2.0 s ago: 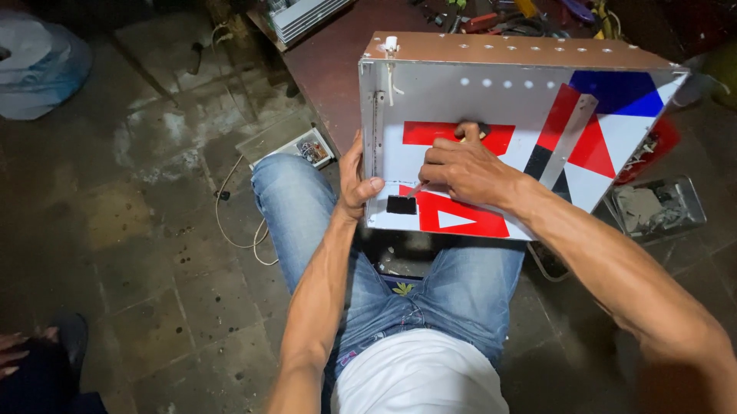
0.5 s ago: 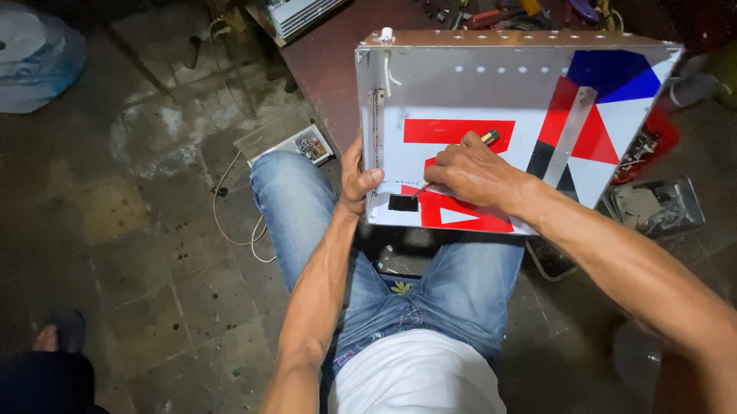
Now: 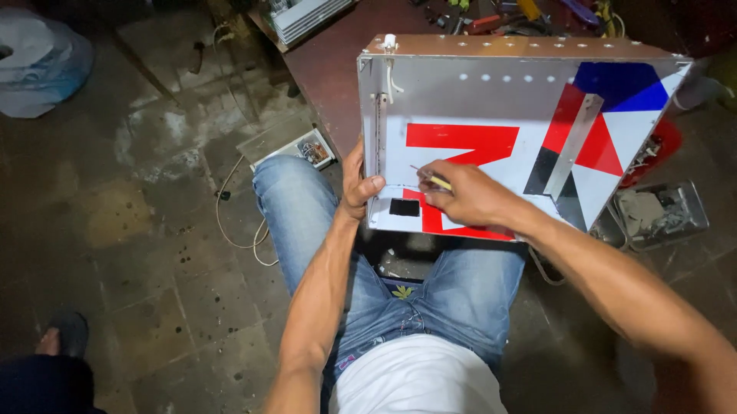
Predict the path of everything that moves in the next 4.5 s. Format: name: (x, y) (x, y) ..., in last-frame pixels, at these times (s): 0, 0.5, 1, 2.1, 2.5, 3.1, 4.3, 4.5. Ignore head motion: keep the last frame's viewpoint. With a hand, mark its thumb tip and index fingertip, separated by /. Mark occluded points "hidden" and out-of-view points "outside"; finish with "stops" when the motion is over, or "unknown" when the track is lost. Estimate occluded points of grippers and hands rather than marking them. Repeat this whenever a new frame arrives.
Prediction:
white panel box with red and blue print: (507, 136) (511, 135) (506, 138) (476, 122) (473, 125) (553, 134) (620, 222) (623, 219)
slim yellow utility knife: (438, 181) (444, 193) (457, 290) (477, 251) (475, 237) (621, 231) outside outside
left hand: (389, 186)/(391, 130) (384, 183)/(388, 129) (380, 177)/(389, 133) (381, 153)/(374, 142) (387, 149)/(379, 147) (508, 66)/(490, 5) (671, 41)/(654, 63) (680, 44)/(662, 66)
right hand: (425, 201)/(421, 179) (423, 213)/(419, 195) (459, 303)/(454, 309) (446, 241)/(465, 229) (441, 220)/(477, 210) (580, 204)/(586, 183) (728, 161)/outside (731, 168)/outside

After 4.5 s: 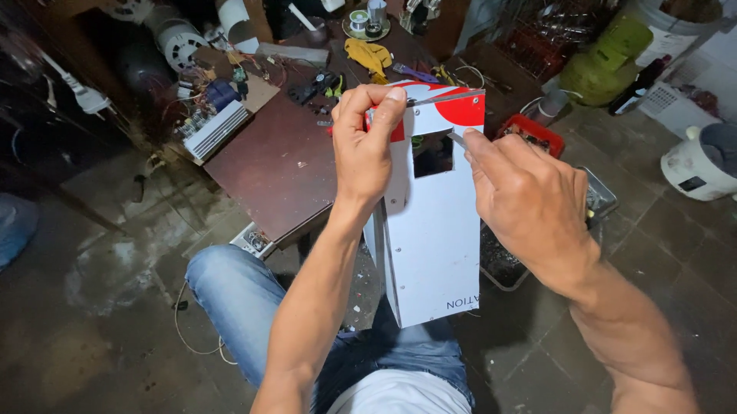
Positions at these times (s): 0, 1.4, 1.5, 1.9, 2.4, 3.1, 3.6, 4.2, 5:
slim yellow utility knife: (512, 170) (534, 188) (536, 189) (537, 197) (540, 208) (555, 188) (561, 196) (567, 206) (584, 177)
left hand: (394, 97)/(401, 109) (442, 100)/(429, 106) (445, 100)/(431, 108) (450, 99)/(437, 108) (457, 102)/(441, 102) (450, 95)/(437, 109) (473, 98)/(454, 109) (484, 102)/(465, 112) (460, 98)/(465, 107)
right hand: (477, 154)/(466, 136) (494, 165)/(490, 143) (498, 166)/(492, 147) (500, 177)/(497, 152) (500, 181)/(501, 174) (511, 164)/(522, 165) (521, 166)/(524, 159) (529, 190)/(529, 181) (549, 174)/(541, 172)

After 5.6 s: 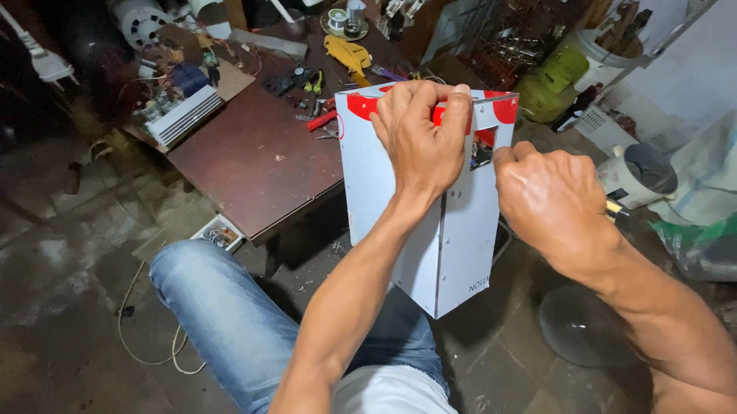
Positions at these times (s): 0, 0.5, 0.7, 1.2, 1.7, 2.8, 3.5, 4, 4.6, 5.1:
white panel box with red and blue print: (428, 198) (431, 201) (432, 201) (432, 200) (440, 205) (431, 202) (424, 202) (419, 212) (383, 210) (381, 212)
slim yellow utility knife: (553, 182) (559, 179) (558, 190) (553, 189) (564, 193) (561, 188) (516, 173) (472, 174) hidden hidden
left hand: (460, 92)/(461, 100) (473, 106)/(476, 107) (469, 101)/(462, 108) (449, 96)/(445, 104) (450, 98)/(446, 115) (481, 117)/(468, 107) (425, 117)/(418, 113) (394, 145)/(388, 132) (334, 143)/(334, 133) (324, 143)/(325, 132)
right hand: (525, 178)/(519, 175) (533, 188)/(535, 200) (515, 184)/(518, 194) (515, 165)/(512, 152) (530, 188)/(505, 172) (523, 182)/(519, 180) (490, 180)/(500, 153) (439, 214)/(424, 182) (423, 187)/(371, 178) (422, 206)/(375, 181)

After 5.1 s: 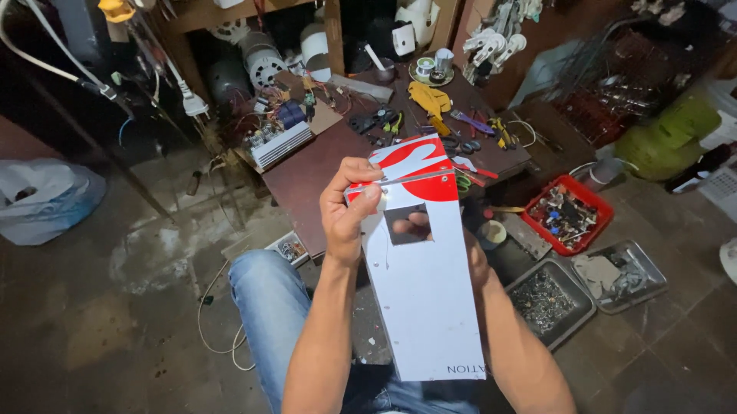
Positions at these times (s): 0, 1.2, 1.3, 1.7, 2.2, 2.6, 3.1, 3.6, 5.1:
white panel box with red and blue print: (421, 259) (427, 267) (428, 270) (432, 264) (445, 272) (450, 244) (463, 244) (459, 238) (452, 237)
slim yellow utility knife: hidden (482, 228) (499, 228) (499, 269) (489, 224) (513, 227) (497, 333) (497, 328) (482, 335)
left hand: (374, 189)/(379, 178) (380, 198)/(384, 186) (363, 193)/(376, 188) (338, 210)/(360, 199) (355, 347)/(332, 192) (422, 351)/(357, 283) (456, 368)/(391, 311) (466, 357)/(393, 308) (464, 361)/(397, 309)
right hand: (468, 260)/(423, 227) (425, 236)/(445, 199) (458, 222)/(479, 202) (472, 262)/(484, 234) (467, 240)/(458, 231) (474, 244)/(496, 204) (493, 328)/(486, 312) (489, 324)/(485, 301) (474, 330)/(468, 308)

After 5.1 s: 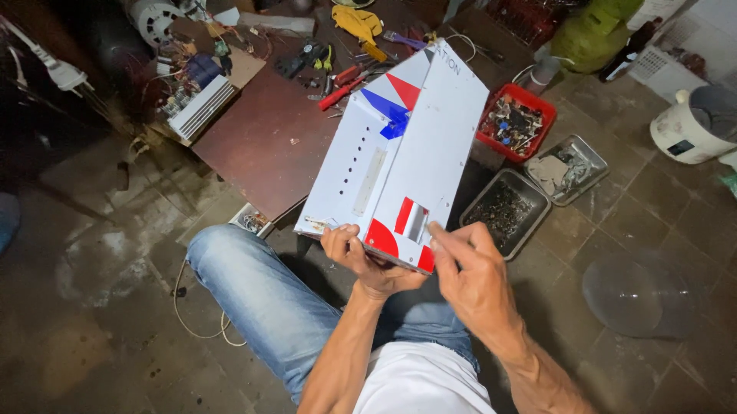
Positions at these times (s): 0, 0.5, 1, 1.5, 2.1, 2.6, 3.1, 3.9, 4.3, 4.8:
white panel box with red and blue print: (400, 159) (395, 154) stops
slim yellow utility knife: (447, 247) (444, 231) (438, 252) (438, 249) (440, 248) (439, 250) (439, 244) (441, 252) hidden hidden
left hand: (435, 275)/(360, 243) (436, 269)/(354, 235) (436, 268)/(351, 234) (436, 263)/(351, 235) (421, 262)/(342, 231) (423, 262)/(350, 227) (431, 266)/(345, 232) (426, 267)/(367, 234) (426, 258)/(367, 234) (425, 259)/(363, 237)
right hand: (439, 245)/(430, 226) (436, 230)/(429, 213) (427, 247)/(421, 228) (428, 247)/(420, 228) (437, 252)/(427, 231) (435, 254)/(420, 232) (429, 241)/(417, 225) (434, 252)/(426, 230) (435, 260)/(415, 234) (427, 258)/(413, 233)

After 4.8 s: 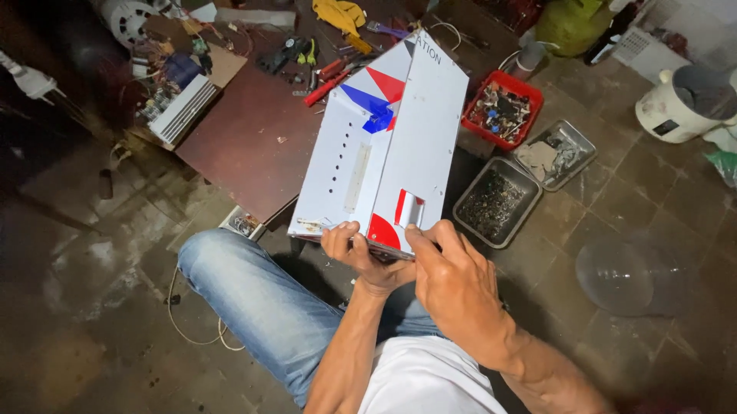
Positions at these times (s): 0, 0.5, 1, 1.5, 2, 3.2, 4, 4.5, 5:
white panel box with red and blue print: (383, 146) (388, 149) (384, 150) (381, 150) (380, 151) (338, 133) (352, 195) (338, 169) (336, 140)
slim yellow utility knife: hidden hidden hidden hidden (418, 223) outside (264, 78) (382, 46) (421, 131)
left hand: (421, 254)/(358, 236) (431, 263)/(366, 236) (417, 261)/(356, 239) (422, 261)/(350, 239) (419, 268)/(331, 235) (353, 275)/(293, 251) (262, 202)/(278, 216) (260, 207)/(267, 175) (315, 196)/(306, 155)
right hand: (424, 253)/(408, 229) (435, 260)/(418, 233) (429, 257)/(414, 234) (434, 259)/(419, 236) (400, 239)/(395, 222) outside/(340, 4) (245, 113)/(232, 109) (353, 60)/(366, 48) (385, 140)/(407, 104)

